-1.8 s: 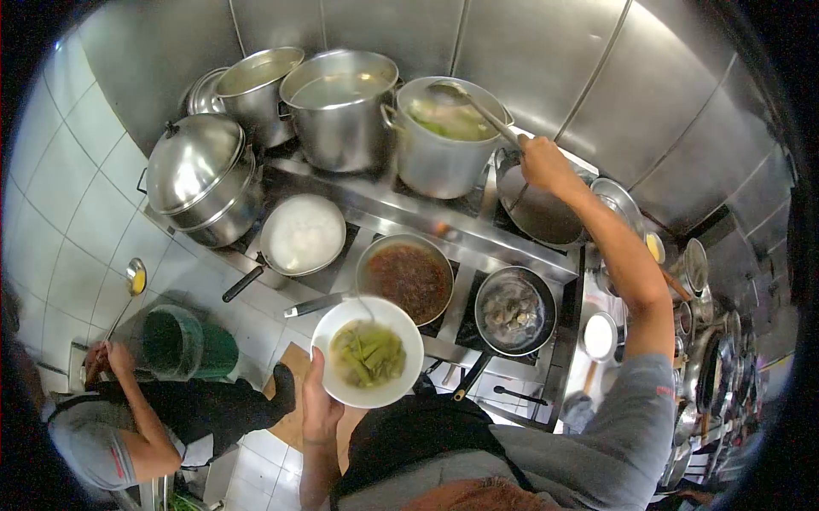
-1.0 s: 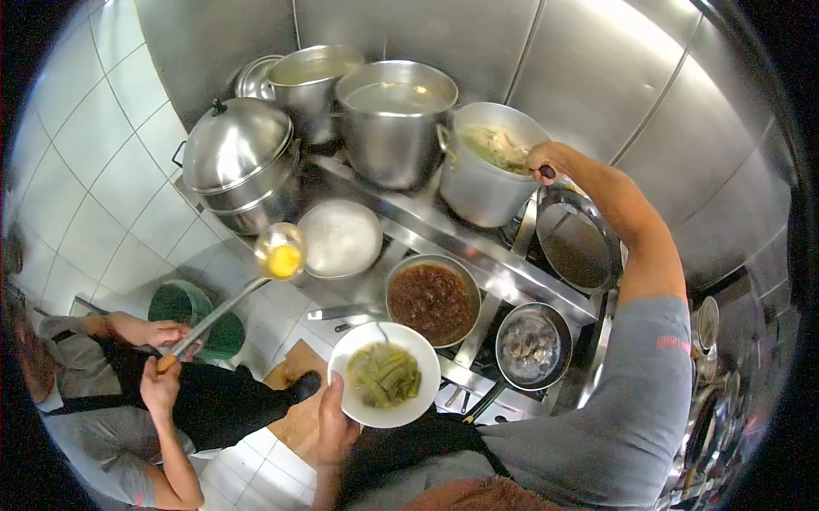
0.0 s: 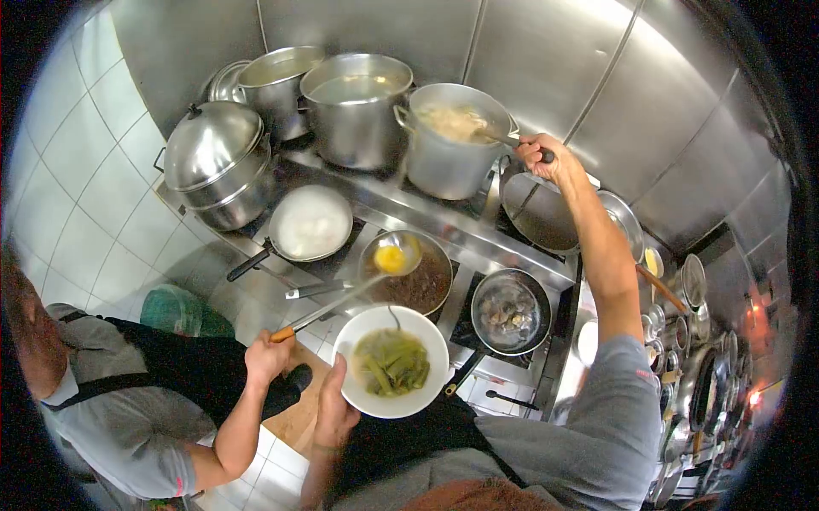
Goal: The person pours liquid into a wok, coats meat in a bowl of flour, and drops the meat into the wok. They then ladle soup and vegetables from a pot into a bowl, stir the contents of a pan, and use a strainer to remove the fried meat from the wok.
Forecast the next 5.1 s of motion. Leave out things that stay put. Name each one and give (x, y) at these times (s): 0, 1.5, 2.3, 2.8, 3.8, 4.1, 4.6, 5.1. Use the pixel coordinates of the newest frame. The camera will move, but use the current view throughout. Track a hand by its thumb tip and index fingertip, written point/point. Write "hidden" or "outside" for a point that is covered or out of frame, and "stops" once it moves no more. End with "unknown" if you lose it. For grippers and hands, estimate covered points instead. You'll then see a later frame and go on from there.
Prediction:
white soup bowl: (390, 362) (365, 357) (356, 364) (365, 366) (371, 362) (375, 365) (370, 363) (400, 291)
long steel ladle with wooden handle: (503, 139) (472, 136) (474, 136) (487, 143) (499, 130) (481, 135) (497, 139) (510, 136)
small metal spoon: (395, 319) (365, 313) (356, 320) (368, 322) (375, 317) (379, 319) (374, 318) hidden
left hand: (337, 357)/(360, 347) (311, 355)/(337, 344) (302, 366)/(325, 350) (310, 363)/(335, 352) (316, 358)/(342, 348) stops
right hand: (521, 138)/(524, 143) (483, 145)/(487, 146) (494, 128)/(494, 128) (501, 151)/(503, 153) (520, 139)/(526, 142) (489, 144)/(489, 146) (514, 137)/(519, 140) (530, 146)/(532, 151)

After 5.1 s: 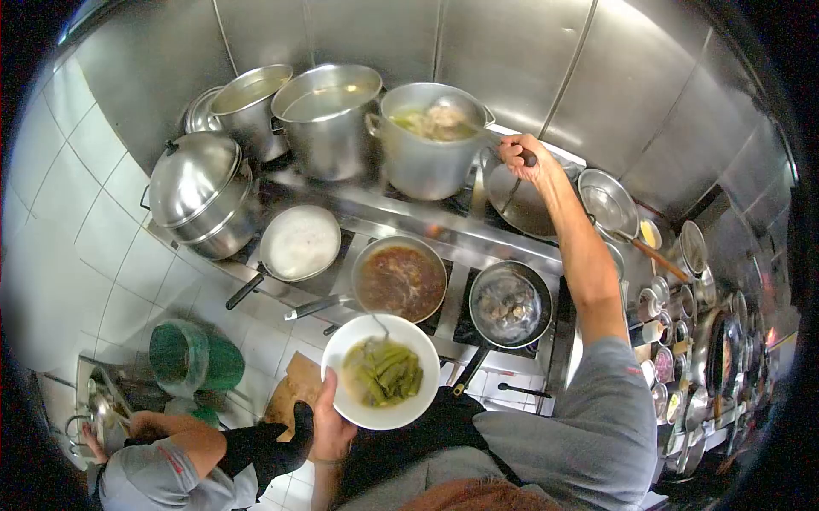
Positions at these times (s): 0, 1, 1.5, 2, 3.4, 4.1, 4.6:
white soup bowl: (389, 303) (427, 167) (456, 146) (459, 163) (447, 207) (421, 215) (425, 208)
long steel ladle with wooden handle: (484, 129) (515, 95) (550, 90) (566, 177) (463, 126) (461, 136) (469, 135)
right hand: (505, 137)/(508, 141) (551, 83)/(529, 96) (612, 92)/(580, 105) (632, 204)/(641, 218) (520, 154)/(503, 134) (478, 148)/(480, 153) (482, 145)/(485, 146)

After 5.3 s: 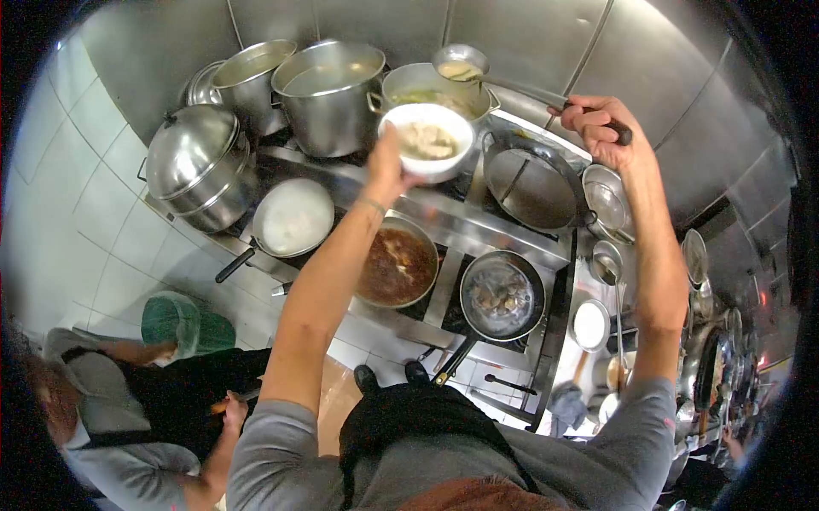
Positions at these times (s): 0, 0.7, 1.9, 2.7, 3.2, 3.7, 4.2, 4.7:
white soup bowl: (426, 141) (441, 130) (606, 402) (637, 486) (645, 501) (658, 488) (675, 484) (687, 470)
long steel ladle with wooden handle: (522, 89) (557, 158) outside hidden hidden outside hidden hidden
small metal spoon: hidden hidden (634, 385) (654, 480) (656, 501) (666, 486) (682, 473) (697, 460)
left hand: (388, 126)/(408, 132) (398, 111)/(418, 117) (606, 368)/(608, 377) (650, 469)/(642, 476) (658, 487)/(650, 495) (672, 471)/(663, 477) (686, 471)/(679, 476) (695, 461)/(689, 461)
right hand: (576, 94)/(558, 105) (615, 235)/(602, 210) outside outside outside outside outside unknown

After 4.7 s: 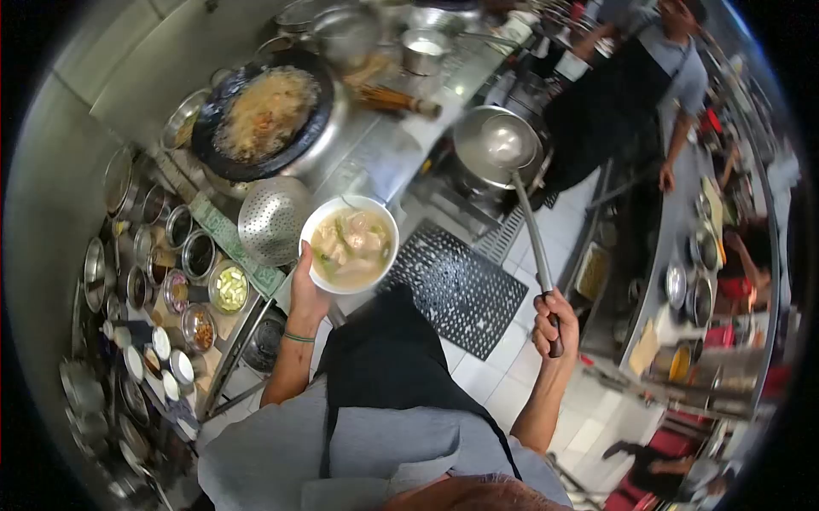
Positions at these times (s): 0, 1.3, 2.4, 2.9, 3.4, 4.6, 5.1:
white soup bowl: (349, 244) (372, 251) (345, 171) (376, 159) (478, 184) (525, 132) (572, 159)
long steel ladle with wooden handle: (529, 224) outside (433, 67) (437, 102) stops
small metal spoon: (347, 204) hidden hidden (364, 146) (454, 159) (538, 126) (558, 175)
left hand: (305, 243)/(330, 234) (384, 333)/(366, 320) (313, 245)/(316, 238) (330, 191)/(345, 185) (414, 179)/(423, 183) (493, 138)/(496, 155) (540, 156)/(542, 175)
right hand: (552, 298)/(546, 287) outside (483, 106)/(483, 96) (475, 138)/(477, 123) (534, 187)/(527, 183) (548, 132)/(549, 130) (545, 206)/(547, 202)

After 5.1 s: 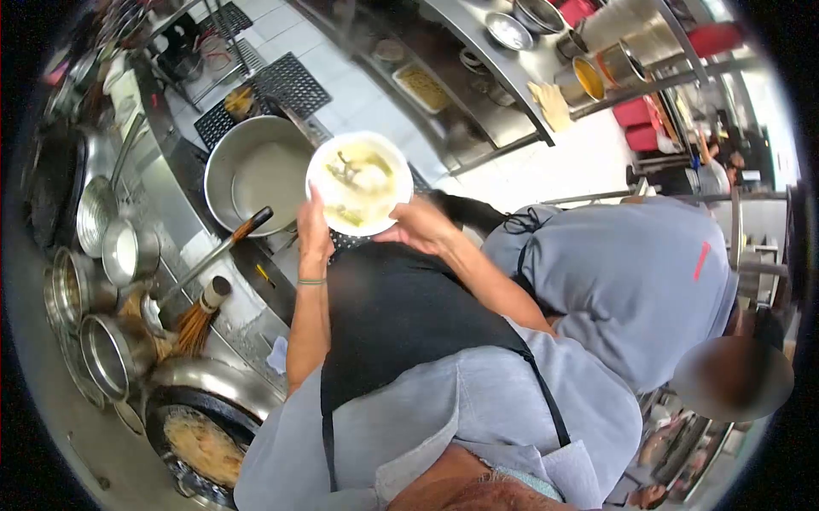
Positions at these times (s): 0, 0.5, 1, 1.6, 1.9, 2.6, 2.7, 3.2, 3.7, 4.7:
white soup bowl: (360, 183) (438, 160) (487, 123) (499, 116) (499, 111) (498, 110) (498, 110) hidden hidden hidden
small metal spoon: (346, 164) (437, 149) (485, 123) hidden hidden hidden hidden hidden hidden hidden
fine mesh strainer with green-banded handle: (67, 351) (67, 351) (67, 351) (67, 351) (67, 351) (67, 351) (67, 351) (67, 351) (67, 351) (81, 366)
left hand: (313, 183)/(334, 179) (379, 154)/(375, 156) (334, 239)/(329, 246) (342, 319)/(348, 331) (345, 304)/(353, 314) (396, 299)/(388, 300) (393, 305)/(388, 309) (376, 292)/(382, 297) (387, 417)/(386, 396) (380, 482)/(357, 457)
right hand: (389, 214)/(375, 194) (450, 192)/(443, 183) (484, 149)/(483, 141) (501, 131)/(494, 128) (502, 123)/(496, 122) (418, 188)/(437, 197) (418, 194)/(431, 192) (348, 230)/(337, 227) (312, 336)/(305, 335) (53, 343)/(63, 351)

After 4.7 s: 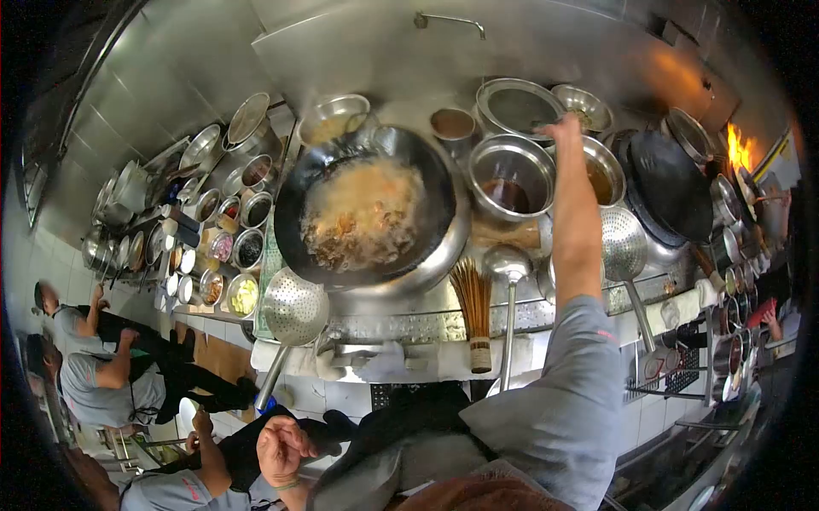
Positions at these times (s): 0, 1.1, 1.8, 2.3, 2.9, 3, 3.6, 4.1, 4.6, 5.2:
fine mesh strainer with green-banded handle: (522, 109) (565, 50) (536, 104) (274, 243) (233, 291) (230, 298) (322, 235) (311, 264) (315, 272) (261, 307)
left hand: (262, 429)/(291, 424) (304, 422)/(321, 408) (269, 419)/(283, 400) (197, 424)/(211, 405) (193, 419)/(207, 401) (194, 420)/(208, 403) (219, 416)/(227, 403) (209, 428)/(219, 414) (199, 429)/(212, 411) (195, 433)/(208, 414)
right hand: (565, 110)/(550, 112) (600, 97)/(605, 96) (585, 165)/(589, 155) (387, 326)/(394, 308) (362, 368)/(366, 352) (361, 373)/(365, 356) (422, 295)/(421, 298) (403, 314)/(401, 307) (439, 328)/(431, 316) (404, 380)/(404, 366)

